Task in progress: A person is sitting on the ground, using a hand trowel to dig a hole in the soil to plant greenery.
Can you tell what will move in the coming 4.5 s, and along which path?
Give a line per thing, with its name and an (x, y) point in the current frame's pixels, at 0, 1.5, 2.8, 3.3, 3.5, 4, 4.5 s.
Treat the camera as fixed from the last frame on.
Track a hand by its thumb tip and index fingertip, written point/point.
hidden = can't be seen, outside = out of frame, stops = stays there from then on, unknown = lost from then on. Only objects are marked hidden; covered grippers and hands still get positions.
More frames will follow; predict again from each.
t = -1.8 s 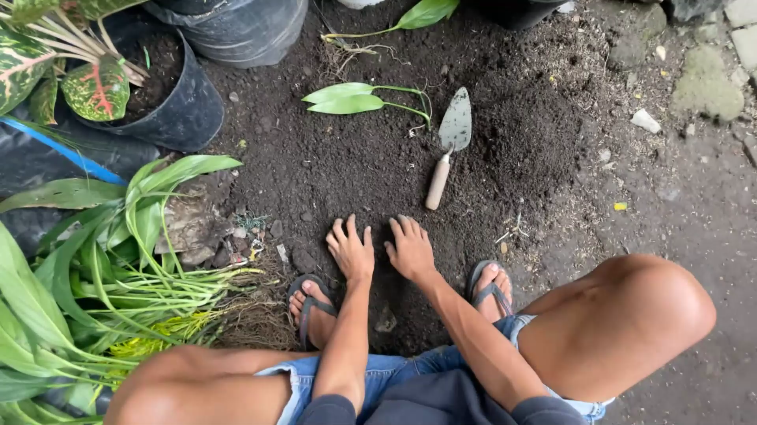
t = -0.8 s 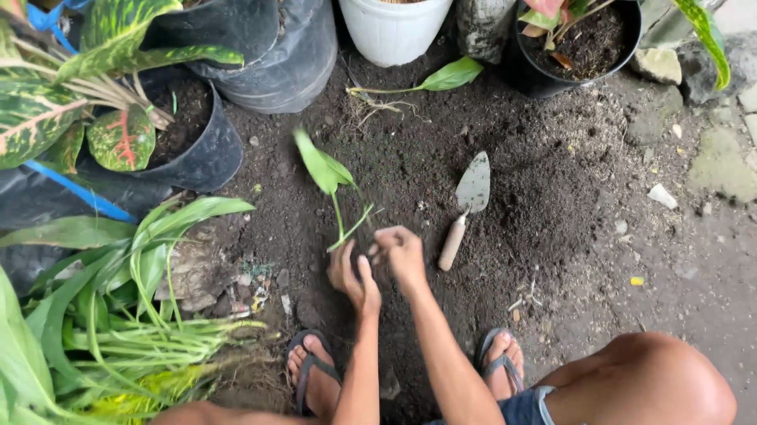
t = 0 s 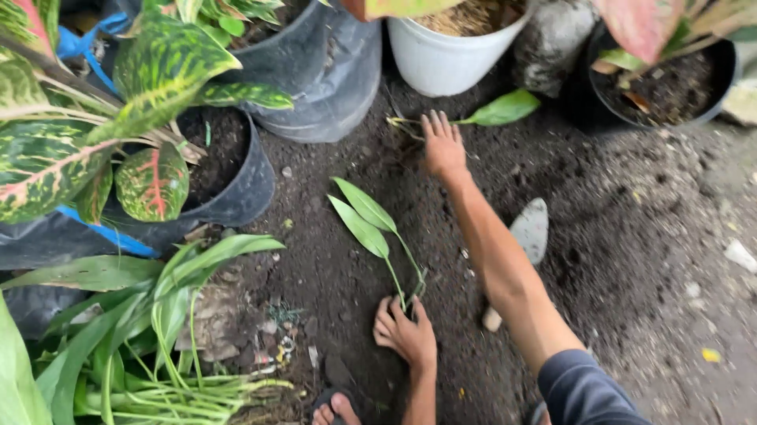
hand trowel with wooden handle: (523, 250) (523, 250) (523, 250) (498, 235) (511, 240) (664, 306) (544, 294)
left hand: (417, 302)/(402, 298) outside (444, 377)/(420, 312) (432, 375)/(392, 347) (413, 354)/(379, 333) (417, 355)/(394, 335) (417, 358)/(396, 338)
right hand: (430, 161)/(427, 115) outside outside/(446, 414) (470, 284)/(487, 286) (477, 283)/(500, 283) (622, 309)/(611, 313) (513, 298)/(506, 301)

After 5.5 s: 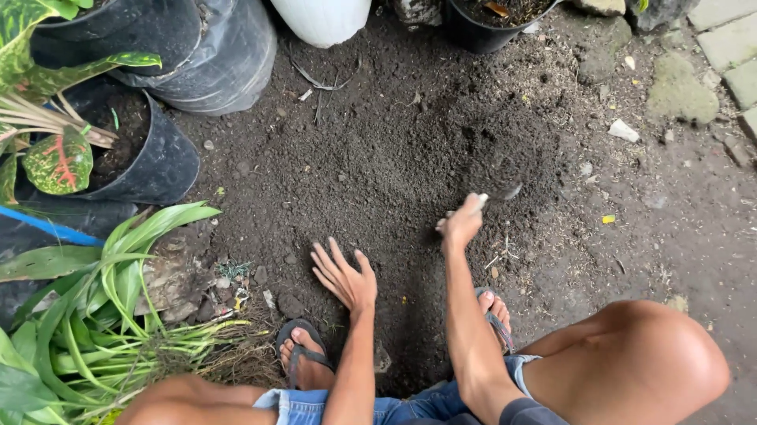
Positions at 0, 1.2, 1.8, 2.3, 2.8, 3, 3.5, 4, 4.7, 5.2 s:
hand trowel with wooden handle: (491, 194) (497, 157) (375, 117) (461, 168) (339, 197) (403, 188) (349, 253) (535, 215) (367, 233) (508, 197)
left hand: (356, 252)/(329, 237) (341, 238)/(318, 224) (340, 238)/(318, 224) (336, 237)/(313, 223) (345, 242)/(318, 227) (327, 241)/(315, 230) (307, 237)/(292, 226) (325, 237)/(299, 227) (324, 237)/(304, 226) (336, 234)/(316, 223)
right hand: (475, 194)/(461, 205) (493, 156)/(475, 172) (374, 146)/(389, 155) (427, 178)/(437, 190) (338, 228)/(354, 230) (393, 212)/(405, 220) (349, 282)/(366, 284) (508, 234)/(510, 246) (376, 263)/(394, 265) (483, 226)/(500, 225)

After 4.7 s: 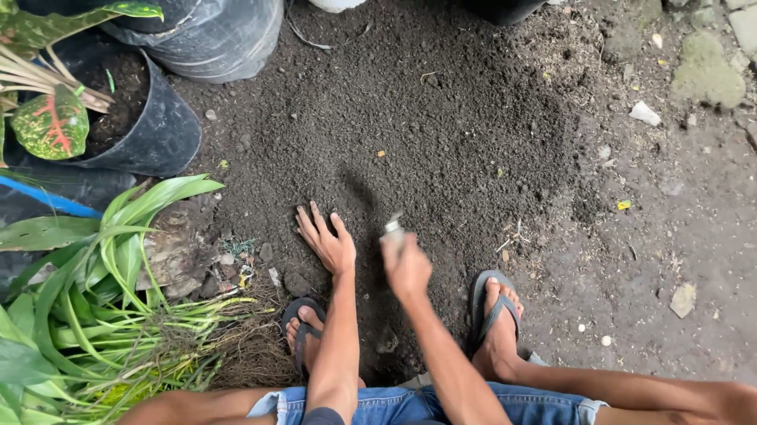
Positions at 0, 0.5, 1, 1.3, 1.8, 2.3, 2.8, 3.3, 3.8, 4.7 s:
hand trowel with wooden handle: (376, 210) (524, 176) (587, 140) (515, 144) (549, 105) (367, 153) (435, 101) (318, 143) (360, 128) (378, 245)
left hand: (332, 214)/(311, 202) (344, 211)/(323, 198) (459, 182)/(449, 157) (450, 171)/(441, 143) (386, 171)/(372, 150) (328, 191)/(305, 176) (318, 200)/(304, 184) (315, 209)/(292, 196) (319, 220)/(309, 210) (320, 225)/(303, 215)
right hand: (386, 241)/(403, 244) (497, 205)/(515, 206) (554, 159)/(565, 162) (500, 183)/(516, 177) (527, 138)/(551, 135) (385, 192)/(395, 175) (439, 148)/(447, 158) (335, 187)/(355, 185) (368, 159)/(389, 159) (392, 286)/(413, 284)

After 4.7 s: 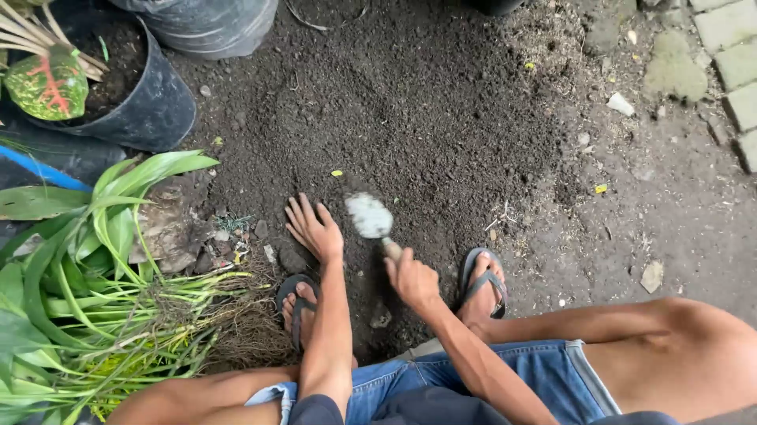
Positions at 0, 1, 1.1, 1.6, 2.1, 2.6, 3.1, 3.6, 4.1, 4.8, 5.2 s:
hand trowel with wooden handle: (375, 224) (309, 160) (307, 144) (306, 132) (484, 80) (462, 89) (480, 102) (347, 190) (410, 203) (374, 220) (384, 183)
left hand: (319, 203)/(301, 193) (322, 196)/(300, 182) (323, 195)/(300, 182) (316, 197)/(300, 183) (314, 193)/(299, 178) (315, 192)/(301, 178) (285, 173)/(274, 166) (302, 164)/(286, 155) (321, 182)/(303, 174) (318, 201)/(307, 187) (301, 243)/(298, 226)
right hand: (388, 264)/(408, 263) (325, 199)/(336, 181) (314, 180)/(327, 169) (322, 158)/(337, 160) (476, 104)/(489, 119) (442, 109)/(453, 127) (459, 130)/(473, 148) (358, 227)/(378, 225) (394, 236)/(407, 247) (374, 264)/(393, 265) (421, 207)/(428, 197)

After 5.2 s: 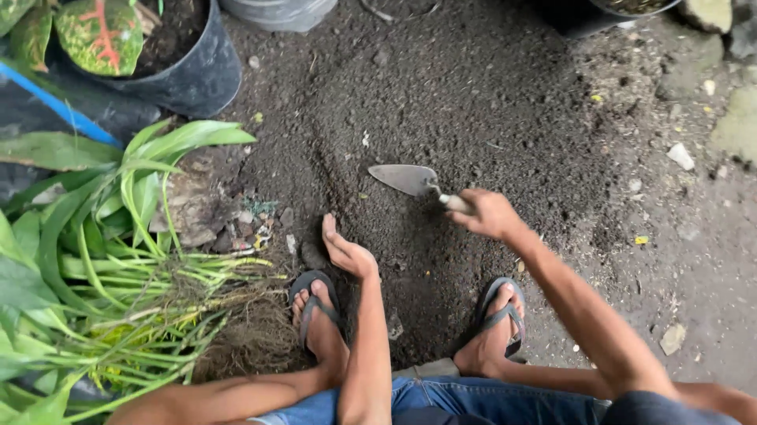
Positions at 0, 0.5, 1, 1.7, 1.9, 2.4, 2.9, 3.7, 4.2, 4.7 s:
hand trowel with wooden handle: (420, 184) (399, 292) (417, 95) (367, 122) (383, 99) (466, 72) (389, 76) (444, 121) (374, 122) (365, 219)
left hand: (327, 230)/(327, 213) (296, 188)/(300, 169) (302, 178)/(302, 165) (299, 180)/(294, 165) (302, 181)/(297, 166) (328, 180)/(291, 167) (339, 157)/(313, 140) (341, 163)/(318, 145) (352, 217)/(337, 200) (272, 211)/(274, 204)
right hand: (453, 216)/(462, 207) (421, 281)/(430, 260) (435, 97)/(460, 102) (374, 108)/(407, 107) (398, 96)/(426, 115) (463, 99)/(473, 109) (386, 118)/(400, 102) (421, 153)/(440, 145) (386, 167)/(393, 142) (391, 209)/(411, 187)

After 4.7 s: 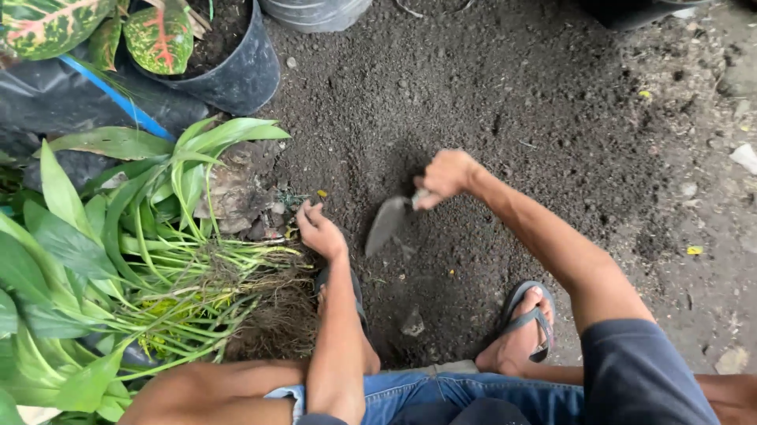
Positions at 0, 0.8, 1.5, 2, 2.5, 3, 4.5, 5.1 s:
hand trowel with wooden handle: (394, 216) (402, 218) (566, 215) (547, 180) (498, 221) (490, 213) (467, 185) (455, 263)
left hand: (307, 204)/(309, 198) (367, 192)/(351, 179) (384, 180)/(373, 162) (406, 187)/(391, 168) (429, 211)/(413, 188) (406, 227)/(386, 204) (314, 228)/(308, 200) (423, 272)/(406, 250)
right hand: (420, 208)/(441, 187) (412, 251)/(427, 240) (533, 228)/(539, 241) (525, 204)/(541, 207) (481, 246)/(477, 252) (485, 243)/(475, 259) (460, 233)/(472, 223) (440, 297)/(449, 299)

